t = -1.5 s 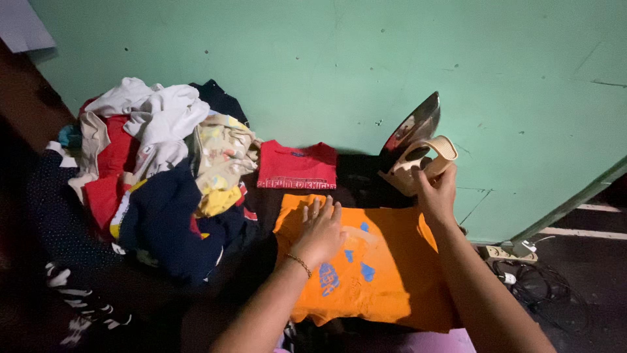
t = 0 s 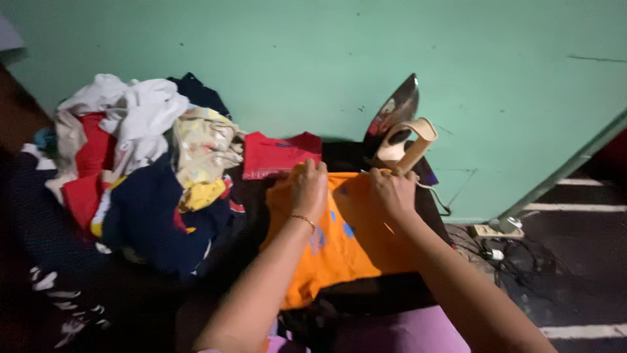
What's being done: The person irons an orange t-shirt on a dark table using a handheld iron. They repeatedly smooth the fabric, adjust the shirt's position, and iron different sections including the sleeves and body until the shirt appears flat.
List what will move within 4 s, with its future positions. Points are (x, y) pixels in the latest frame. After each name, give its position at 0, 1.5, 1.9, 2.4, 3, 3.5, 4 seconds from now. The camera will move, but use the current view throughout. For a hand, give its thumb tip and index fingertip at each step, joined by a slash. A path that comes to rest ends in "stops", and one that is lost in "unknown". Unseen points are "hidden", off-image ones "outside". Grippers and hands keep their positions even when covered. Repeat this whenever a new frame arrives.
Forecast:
orange t-shirt with blue print: (345, 230) (338, 226) (333, 224) (337, 228) (331, 218) stops
left hand: (319, 173)/(318, 170) (330, 278)/(328, 271) (279, 180)/(275, 185) (284, 187)/(276, 184) (267, 154)/(264, 151) (323, 225)/(310, 203) (315, 240)/(299, 212)
right hand: (379, 180)/(380, 180) (405, 270)/(399, 260) (360, 227)/(353, 217) (305, 175)/(307, 165) (306, 159)/(306, 152) (353, 210)/(366, 181) (363, 209)/(377, 185)

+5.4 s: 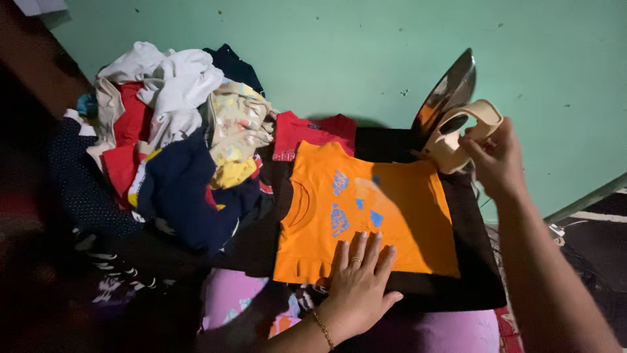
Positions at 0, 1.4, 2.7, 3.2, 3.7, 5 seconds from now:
cream-handled clothes iron: (455, 120) (412, 242) (375, 235) (351, 236) (366, 232) (387, 229)
left hand: (399, 296)/(389, 245) (371, 238)/(367, 214) (330, 236)/(324, 213) (312, 242)/(304, 217) (326, 233)/(319, 210) (343, 226)/(338, 202)
right hand: (462, 137)/(480, 120) (373, 249)/(389, 218) (339, 249)/(346, 215) (317, 258)/(319, 219) (334, 246)/(341, 214) (346, 242)/(358, 204)

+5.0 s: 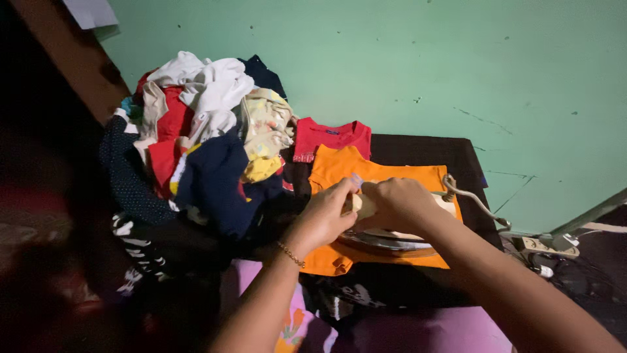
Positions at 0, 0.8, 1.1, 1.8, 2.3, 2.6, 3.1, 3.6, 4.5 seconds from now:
cream-handled clothes iron: (397, 218) (413, 202) (413, 221) (388, 226) (360, 233) (366, 232) (424, 239) (428, 236) (425, 228)
left hand: (357, 213)/(353, 191) (373, 190)/(373, 171) (375, 212)/(373, 189) (352, 219)/(347, 196) (325, 233)/(316, 209) (330, 231)/(322, 206) (379, 225)/(377, 202) (391, 225)/(392, 205) (383, 209)/(390, 197)
right hand: (359, 229)/(370, 195) (377, 207)/(395, 184) (383, 228)/(385, 195) (359, 234)/(363, 205) (331, 248)/(332, 215) (336, 246)/(341, 213) (387, 242)/(394, 213) (412, 222)/(415, 205) (416, 214)/(413, 200)

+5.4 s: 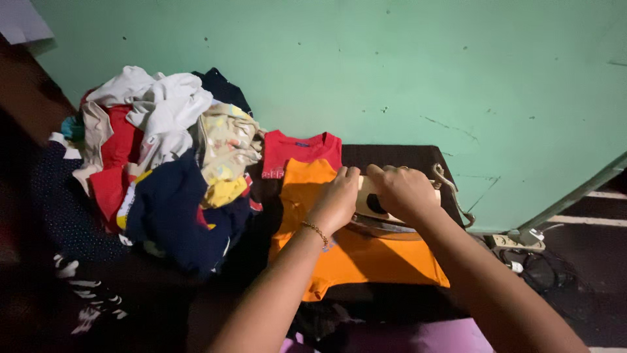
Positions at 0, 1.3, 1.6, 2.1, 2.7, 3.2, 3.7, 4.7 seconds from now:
cream-handled clothes iron: (389, 204) (387, 199) (392, 213) (397, 242) (391, 235) (385, 219) (398, 245) (406, 233)
left hand: (349, 194)/(353, 181) (348, 186)/(351, 174) (349, 203)/(353, 189) (350, 232)/(356, 216) (348, 222)/(353, 205) (341, 209)/(346, 194) (353, 232)/(361, 214) (351, 224)/(342, 193)
right hand: (380, 187)/(380, 181) (377, 185)/(375, 175) (380, 201)/(379, 187) (385, 228)/(383, 215) (383, 220)/(380, 206) (376, 206)/(374, 195) (387, 227)/(385, 216) (399, 216)/(403, 210)

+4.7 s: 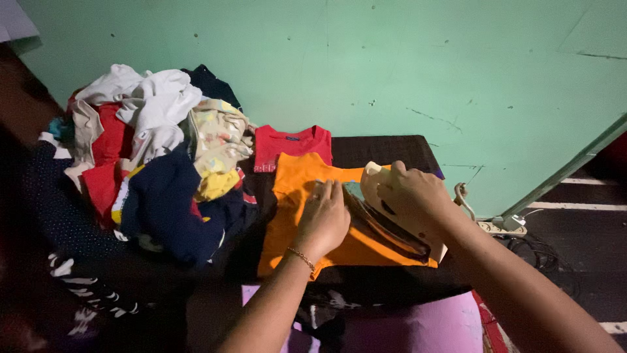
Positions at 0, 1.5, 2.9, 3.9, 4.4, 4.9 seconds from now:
cream-handled clothes iron: (394, 216) (335, 189) (317, 182) (326, 184) (345, 196) (328, 182)
left hand: (343, 210)/(333, 181) (314, 236)/(306, 229) (315, 243)/(300, 223) (333, 255)/(328, 224) (317, 185)/(319, 155) (296, 174)/(302, 144)
right hand: (387, 200)/(391, 195) (321, 175)/(332, 156) (307, 165)/(319, 149) (326, 168)/(326, 152) (335, 185)/(335, 163) (320, 173)/(320, 152)

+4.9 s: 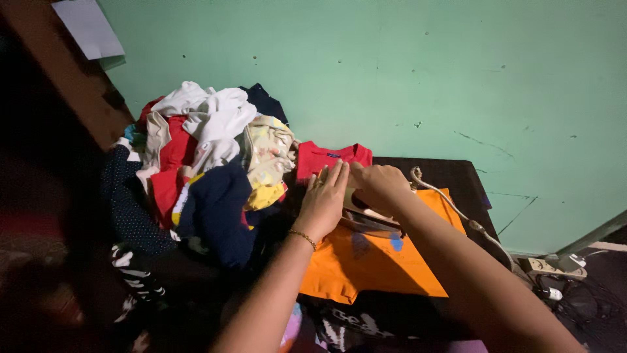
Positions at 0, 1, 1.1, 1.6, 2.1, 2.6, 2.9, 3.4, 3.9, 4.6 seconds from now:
cream-handled clothes iron: (366, 203) (420, 241) (416, 242) (393, 250) (409, 261) (431, 253) (442, 244) (448, 226) (461, 209) (464, 141)
left hand: (335, 193)/(343, 164) (381, 234)/(389, 200) (378, 239)/(384, 204) (352, 252)/(359, 214) (370, 257)/(375, 217) (394, 229)/(402, 195) (414, 214)/(417, 183) (407, 206)/(418, 175) (391, 234)/(391, 224) (385, 223)/(380, 198)
right hand: (359, 193)/(361, 173) (404, 230)/(401, 205) (397, 232)/(395, 208) (377, 240)/(372, 218) (393, 243)/(393, 223) (417, 229)/(421, 210) (425, 218)/(437, 201) (448, 206)/(456, 193) (471, 191)/(478, 175) (476, 147)/(490, 146)

